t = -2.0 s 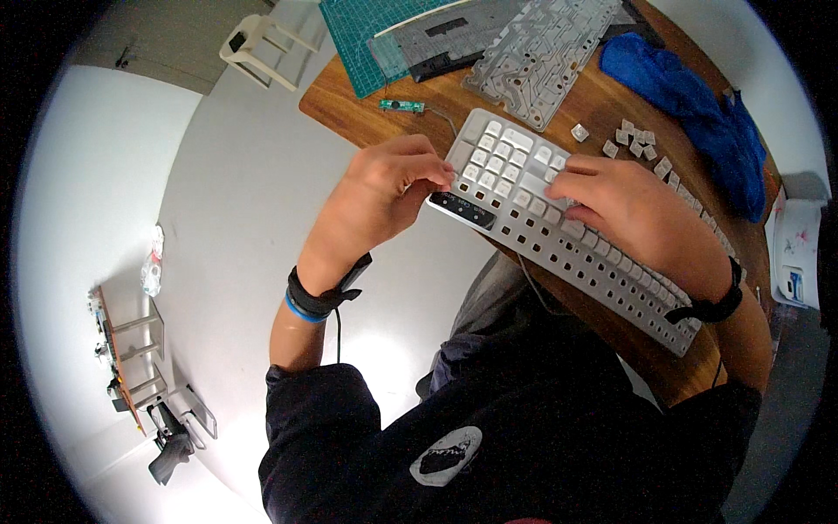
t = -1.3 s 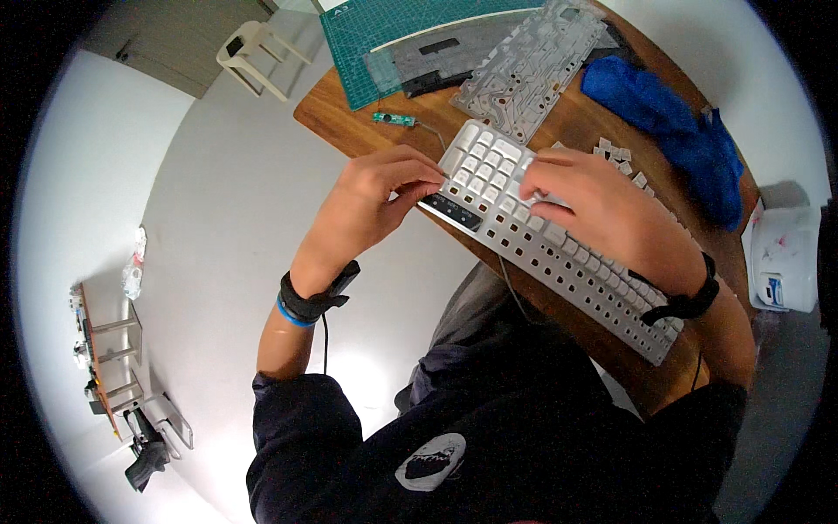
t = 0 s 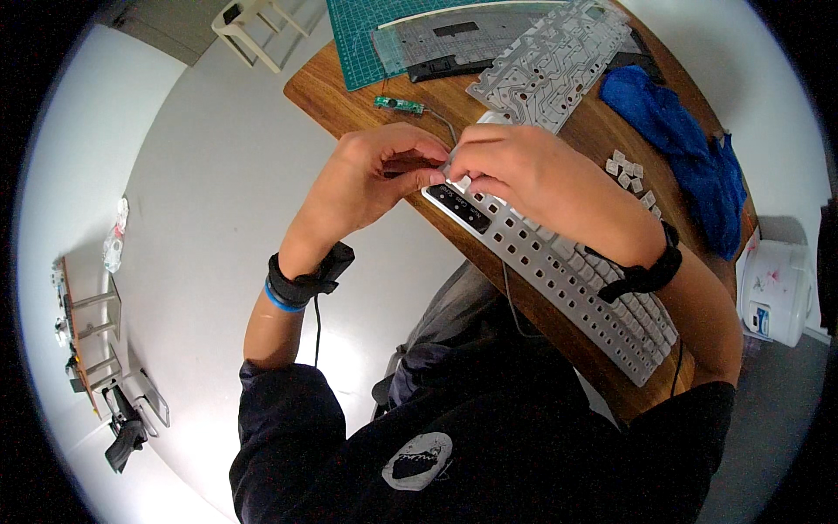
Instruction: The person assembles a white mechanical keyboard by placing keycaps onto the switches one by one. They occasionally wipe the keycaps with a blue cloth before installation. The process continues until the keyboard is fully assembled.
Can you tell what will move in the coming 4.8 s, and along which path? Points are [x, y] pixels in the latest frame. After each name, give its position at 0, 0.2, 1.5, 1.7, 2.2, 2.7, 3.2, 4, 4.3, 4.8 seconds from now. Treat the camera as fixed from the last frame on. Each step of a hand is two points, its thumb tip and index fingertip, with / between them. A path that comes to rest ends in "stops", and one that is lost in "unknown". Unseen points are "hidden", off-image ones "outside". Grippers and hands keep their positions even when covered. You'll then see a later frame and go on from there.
white keycap: [446, 169] [446, 169] [479, 172] [475, 175] [448, 174] [445, 174] hidden hidden hidden hidden
white keycap: [618, 157] [618, 157] [618, 157] [618, 157] [618, 157] [618, 157] [618, 157] [618, 157] [605, 146] [645, 142]
left hand: [437, 178]/[443, 156] [436, 176]/[442, 157] [444, 179]/[456, 162] [442, 181]/[456, 166] [439, 186]/[450, 170] [443, 190]/[444, 169] [435, 183]/[446, 168] [439, 176]/[448, 162] [513, 159]/[521, 145] [616, 157]/[618, 154]
right hand: [475, 191]/[472, 180] [477, 186]/[473, 179] [492, 180]/[476, 163] [479, 189]/[476, 174] [479, 189]/[474, 177] [476, 192]/[462, 175] [459, 198]/[460, 184] [634, 155]/[627, 144] [603, 153]/[597, 144] [644, 123]/[640, 117]

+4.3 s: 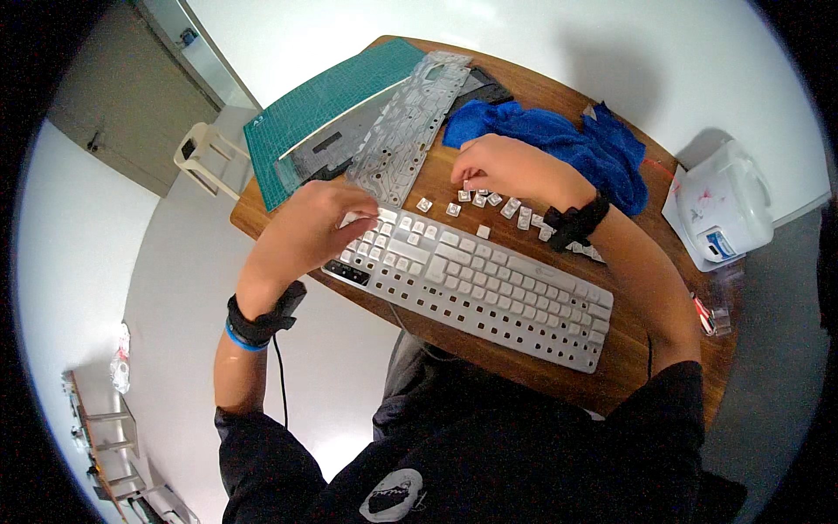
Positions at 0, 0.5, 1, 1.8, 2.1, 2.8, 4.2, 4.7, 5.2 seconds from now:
white keycap: [465, 181] [510, 158] [545, 142] [500, 142] [526, 148] [511, 137] [525, 142] stops
white keycap: [484, 188] [484, 188] [475, 179] [478, 138] [479, 139] [484, 138] [483, 138] [478, 133] [476, 130]
left hand: [369, 225]/[374, 213] [469, 185]/[472, 182] [467, 183]/[474, 183] [474, 135]/[474, 133] [475, 138]/[476, 134] [475, 138]/[482, 133] [475, 134]/[478, 132] stops
right hand: [465, 187]/[461, 183] [500, 143]/[496, 140] [543, 151]/[536, 144] [503, 145]/[500, 137] [524, 152]/[522, 145] [512, 142]/[508, 134] [522, 147]/[526, 138] [523, 151]/[524, 142] [516, 155]/[520, 143]

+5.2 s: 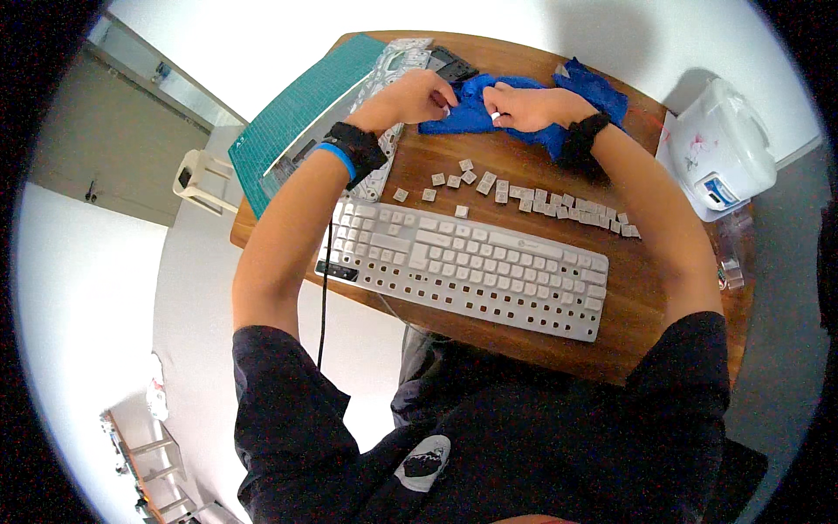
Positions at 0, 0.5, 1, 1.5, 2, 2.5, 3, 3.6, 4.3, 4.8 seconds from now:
white keycap: [495, 115] [494, 115] [497, 113] [502, 111] [440, 177] [430, 241] [432, 251] [434, 260] stops
white keycap: [446, 110] [446, 115] [411, 150] [364, 204] [339, 250] [348, 253] stops
left hand: [444, 113]/[449, 106] [442, 118]/[442, 109] [427, 117]/[432, 110] [352, 210]/[368, 195] [335, 256]/[342, 241] [345, 262]/[350, 243] [342, 267]/[347, 247] [346, 268]/[350, 248] stops
right hand: [493, 127]/[496, 114] [492, 124]/[492, 112] [498, 121]/[497, 111] [504, 112]/[507, 105] [444, 181]/[439, 173] [440, 245]/[427, 237] [443, 256]/[427, 249] [445, 261]/[429, 255] stops

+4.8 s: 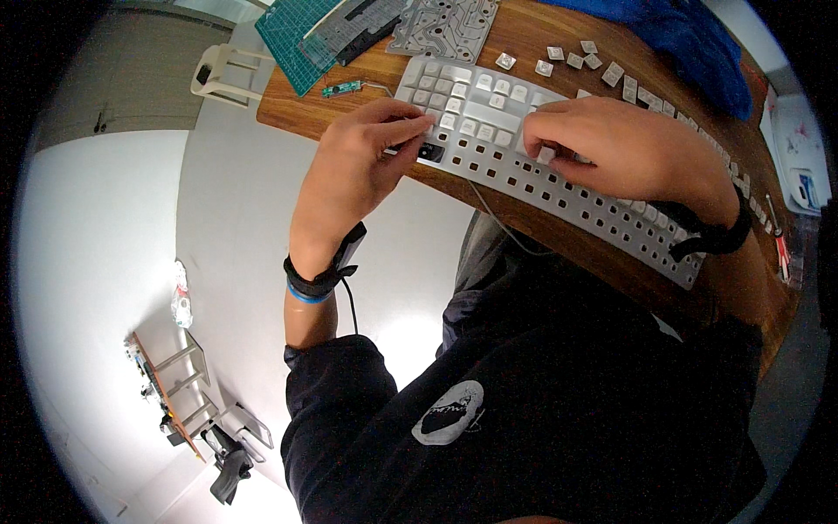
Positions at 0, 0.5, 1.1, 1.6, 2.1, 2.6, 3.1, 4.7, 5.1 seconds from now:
white keycap: [546, 155] [546, 155] [545, 155] [543, 147] [536, 140] [523, 142] [477, 128] [472, 127] [464, 127]
left hand: [415, 144]/[435, 118] [414, 136]/[428, 121] [414, 138]/[428, 123] [422, 133]/[428, 122] [419, 122]/[423, 117] [415, 135]/[416, 127] [417, 143]/[412, 113] stops
right hand: [554, 160]/[543, 148] [556, 163]/[543, 149] [553, 162]/[542, 148] [551, 159]/[543, 144] [545, 151]/[536, 137] [531, 150]/[516, 135] [481, 136]/[465, 121] [477, 134]/[453, 120] [472, 132]/[451, 115]

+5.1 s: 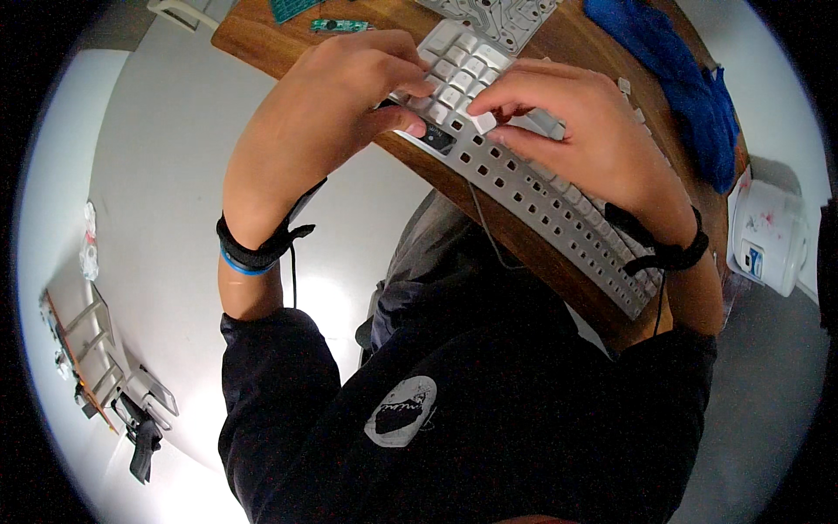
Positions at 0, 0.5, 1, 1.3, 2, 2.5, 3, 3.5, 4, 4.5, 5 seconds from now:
blue cloth: [674, 72] [674, 72] [674, 72] [674, 72] [674, 72] [674, 72] [674, 72] [685, 76] [687, 84] [669, 84] [665, 98]
white keycap: [483, 122] [448, 112] [451, 114] [453, 115] [446, 118] [458, 125] hidden hidden hidden hidden hidden
white keycap: [624, 86] [624, 86] [624, 86] [624, 86] [624, 86] [624, 86] [624, 86] [622, 87] [658, 50] [670, 48] [672, 63]
left hand: [417, 123]/[429, 82] [412, 122]/[424, 86] [410, 125]/[423, 55] [420, 122]/[406, 35] [415, 111]/[400, 36] [415, 122]/[421, 65] [520, 77]/[518, 42] [611, 11]/[629, 6] [619, 15]/outside [671, 25]/[657, 26] [659, 29]/[652, 36]
right hand: [498, 134]/[483, 108] [481, 125]/[462, 112] [482, 123]/[460, 111] [483, 122]/[463, 112] [475, 138]/[467, 123] [602, 133]/[607, 124] [686, 112]/[681, 113] [630, 92]/[611, 74] [647, 56]/[654, 44] [668, 52]/[675, 47] [664, 71]/[670, 56]

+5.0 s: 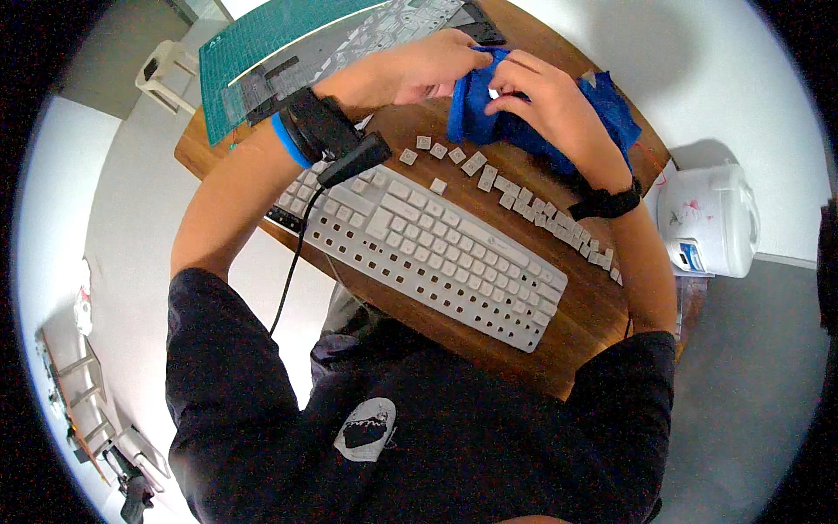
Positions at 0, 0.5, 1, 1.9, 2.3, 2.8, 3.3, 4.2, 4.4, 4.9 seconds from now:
blue cloth: [517, 128] [507, 103] [517, 120] [522, 93] [504, 124] [520, 123] [523, 125] [480, 111] stops
white keycap: [494, 93] [520, 79] [478, 56] [442, 30] [449, 39] [463, 33] [462, 35] hidden hidden [297, 188]
white keycap: [478, 159] [478, 159] [478, 159] [477, 157] [480, 93] [484, 75] [501, 78] [531, 100] [511, 129] [331, 212]
left hand: [492, 64]/[494, 73] [458, 35]/[460, 19] [477, 60]/[500, 61] [439, 27]/[426, 30] [464, 69]/[440, 51] [474, 58]/[462, 53] [473, 62]/[468, 59] [447, 37]/[433, 31] [373, 41]/[369, 38] [302, 196]/[312, 178]
right hand: [495, 104]/[497, 86] [519, 84]/[521, 76] [487, 68]/[494, 54] [482, 157]/[481, 145] [474, 103]/[478, 88] [482, 80]/[492, 74] [498, 85]/[506, 78] [529, 99]/[530, 86] [514, 132]/[508, 119] [350, 224]/[341, 201]

